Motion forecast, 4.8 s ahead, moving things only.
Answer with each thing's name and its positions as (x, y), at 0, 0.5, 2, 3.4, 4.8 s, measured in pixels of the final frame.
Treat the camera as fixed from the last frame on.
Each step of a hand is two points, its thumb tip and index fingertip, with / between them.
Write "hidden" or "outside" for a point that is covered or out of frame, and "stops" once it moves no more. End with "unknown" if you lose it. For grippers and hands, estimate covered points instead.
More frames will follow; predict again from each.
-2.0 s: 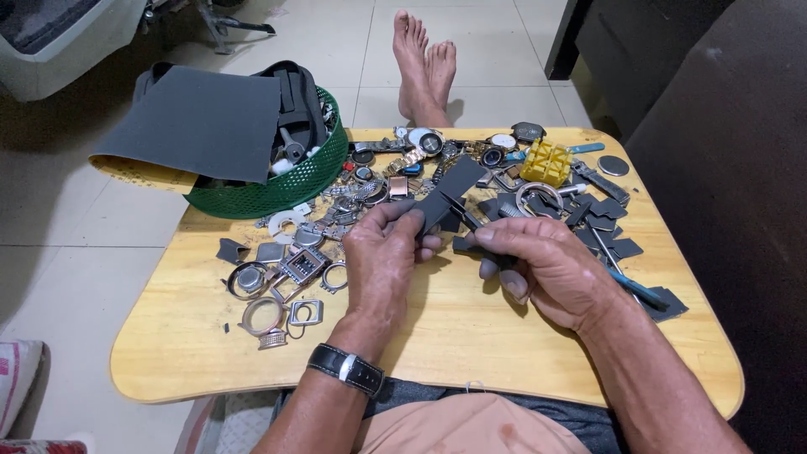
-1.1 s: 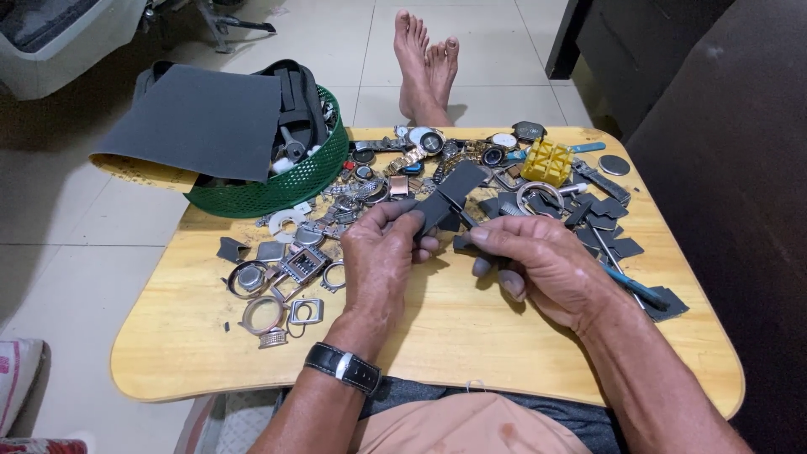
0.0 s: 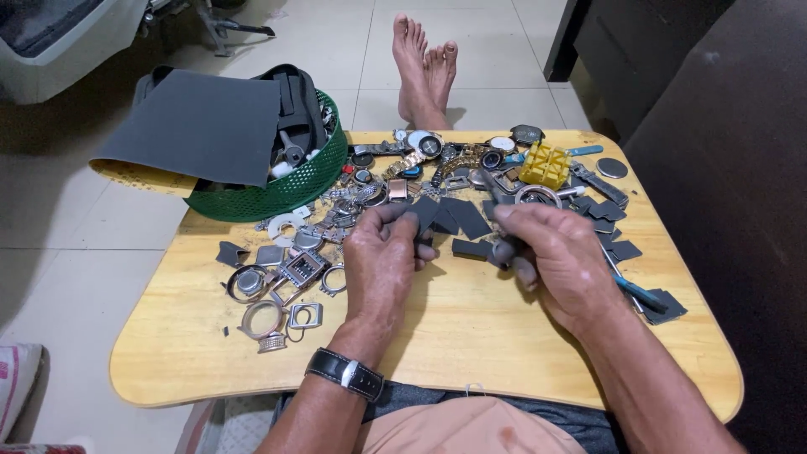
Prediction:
black-handled scissors: (502, 202) (539, 190) (528, 192) stops
gray sandpaper strip with yellow backing: (424, 213) (431, 219) (546, 214) (491, 233) (483, 248)
left hand: (408, 222)/(410, 212) (422, 226)/(419, 213) (439, 218)/(450, 218) (465, 231)/(454, 221) (475, 260)/(467, 223)
right hand: (502, 212)/(495, 215) (545, 195)/(573, 175) (547, 221)/(548, 217) (502, 232)/(500, 221) (491, 239)/(489, 234)

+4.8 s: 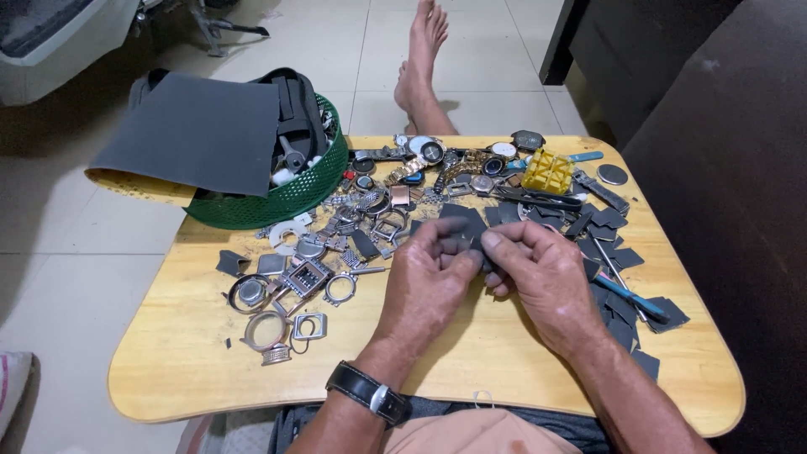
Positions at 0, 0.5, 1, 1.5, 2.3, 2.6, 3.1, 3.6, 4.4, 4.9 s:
gray sandpaper strip with yellow backing: (484, 248) (484, 241) (486, 242) (501, 244) (485, 253) (510, 236) (498, 242) stops
rectangular watch case with metal link band: (305, 279) (305, 279) (305, 279) (322, 265) (425, 267) (445, 256) (486, 271) (478, 254) (482, 264) (473, 255)
left hand: (476, 260)/(468, 223) (470, 255)/(470, 226) (466, 233)/(473, 226) (337, 270)/(316, 247) (441, 235)/(429, 242) (466, 259)/(443, 227) (494, 294)/(489, 261) (482, 281)/(487, 274) (485, 286)/(486, 272) (471, 261)/(487, 260)
right hand: (492, 240)/(489, 234) (491, 235)/(487, 231) (493, 238)/(495, 231) (503, 234)/(503, 225) (491, 235)/(483, 222) (522, 222)/(504, 207) (501, 230)/(510, 207) (484, 247)/(492, 217) (493, 225)/(502, 207) (490, 235)/(502, 206)

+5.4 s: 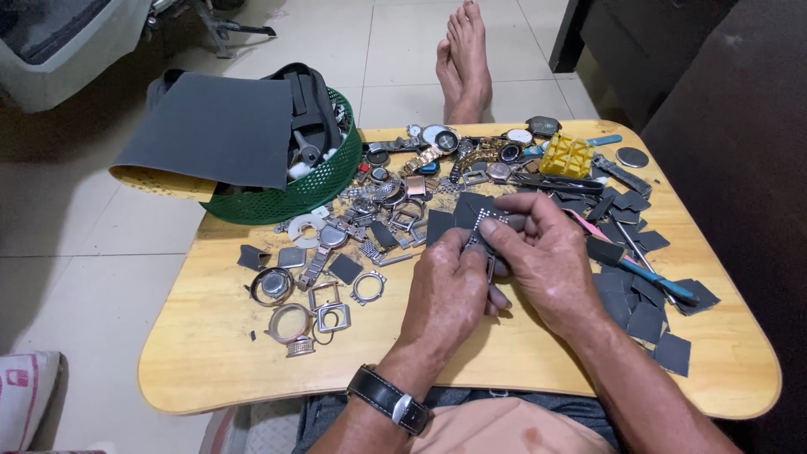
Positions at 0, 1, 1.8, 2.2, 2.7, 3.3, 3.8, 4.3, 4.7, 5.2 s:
left hand: (477, 252)/(495, 252) (479, 250)/(489, 242) (472, 232)/(490, 244) (477, 240)/(482, 214) (481, 249)/(500, 255) (489, 248)/(501, 244) (487, 249)/(505, 257) (469, 220)/(498, 251) (470, 233)/(496, 245) (484, 258)/(507, 263)
right hand: (482, 228)/(497, 204) (496, 208)/(505, 190) (499, 213)/(510, 197) (497, 212)/(500, 198) (484, 221)/(508, 189) (498, 220)/(489, 199) (477, 219)/(485, 211) (476, 221)/(489, 190) (501, 213)/(508, 195) (494, 212)/(505, 200)

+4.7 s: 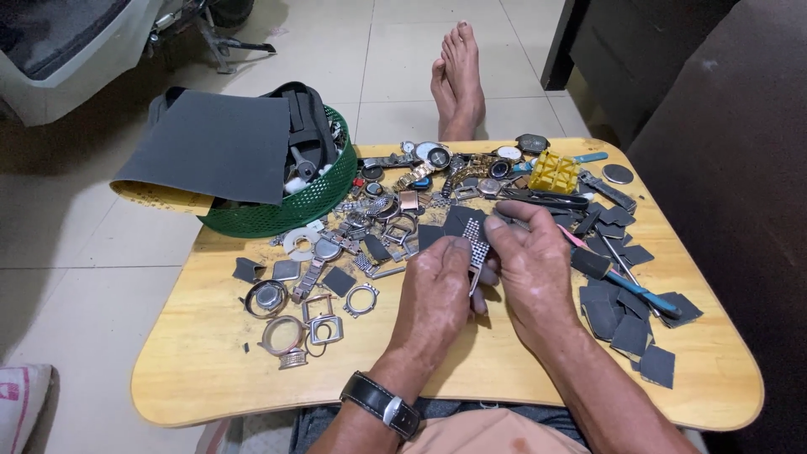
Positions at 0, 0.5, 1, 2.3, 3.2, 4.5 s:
left hand: (462, 244)/(488, 257) (475, 269)/(498, 274) (470, 268)/(492, 279) (459, 255)/(478, 256) (456, 252)/(478, 252) (465, 258)/(486, 262)
right hand: (492, 225)/(500, 207) (485, 224)/(496, 212) (474, 231)/(490, 213) (481, 239)/(492, 206) (480, 233)/(495, 202) (467, 231)/(487, 210)

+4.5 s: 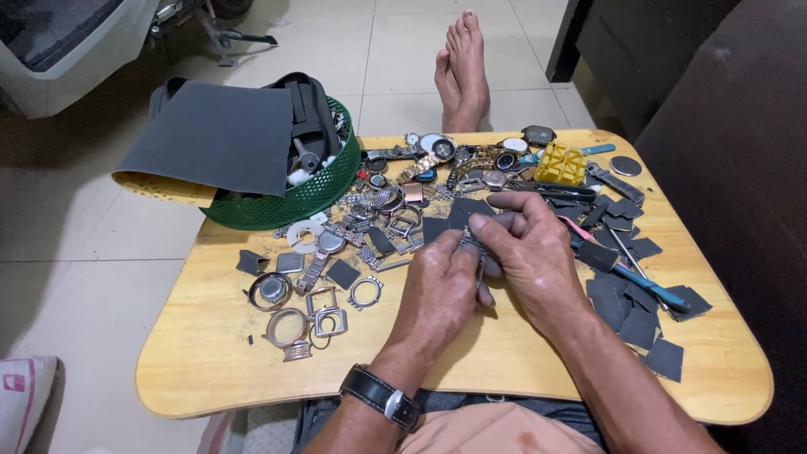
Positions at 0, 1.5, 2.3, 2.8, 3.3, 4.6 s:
left hand: (467, 250)/(488, 254) (466, 246)/(490, 251) (465, 248)/(488, 251) (461, 245)/(482, 245) (466, 251)/(482, 243) (458, 241)/(476, 236)

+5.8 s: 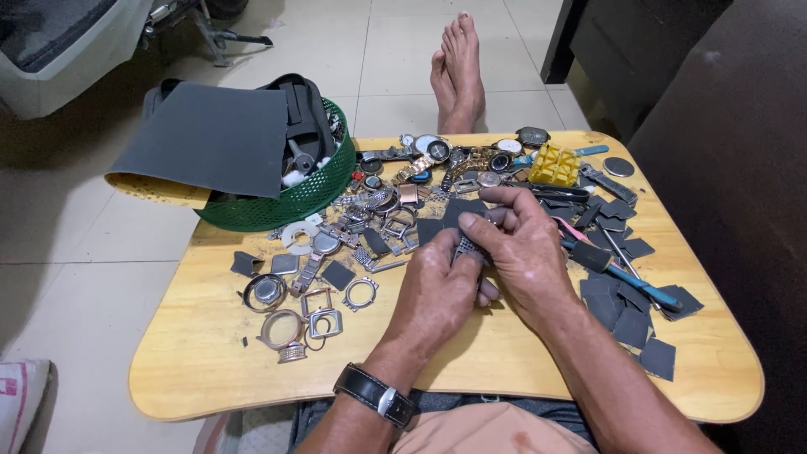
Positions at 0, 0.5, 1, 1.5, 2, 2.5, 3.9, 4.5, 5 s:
rectangular watch case with metal link band: (467, 248) (469, 247) (460, 236) (466, 234) (459, 232) (470, 241) (465, 239) (457, 228) (473, 232)
left hand: (476, 256)/(489, 251) (474, 257)/(487, 250) (456, 241)/(473, 239) (455, 237)/(474, 241) (449, 240)/(466, 234) (461, 249)/(479, 240) (458, 246)/(478, 242) (451, 242)/(474, 242) (471, 246)/(485, 244)
right hand: (458, 223)/(481, 193) (464, 228)/(479, 203) (472, 222)/(487, 196) (479, 213)/(490, 195) (472, 220)/(475, 194) (470, 211)/(480, 198) (462, 215)/(475, 194) (451, 219)/(458, 201) (474, 205)/(482, 192)

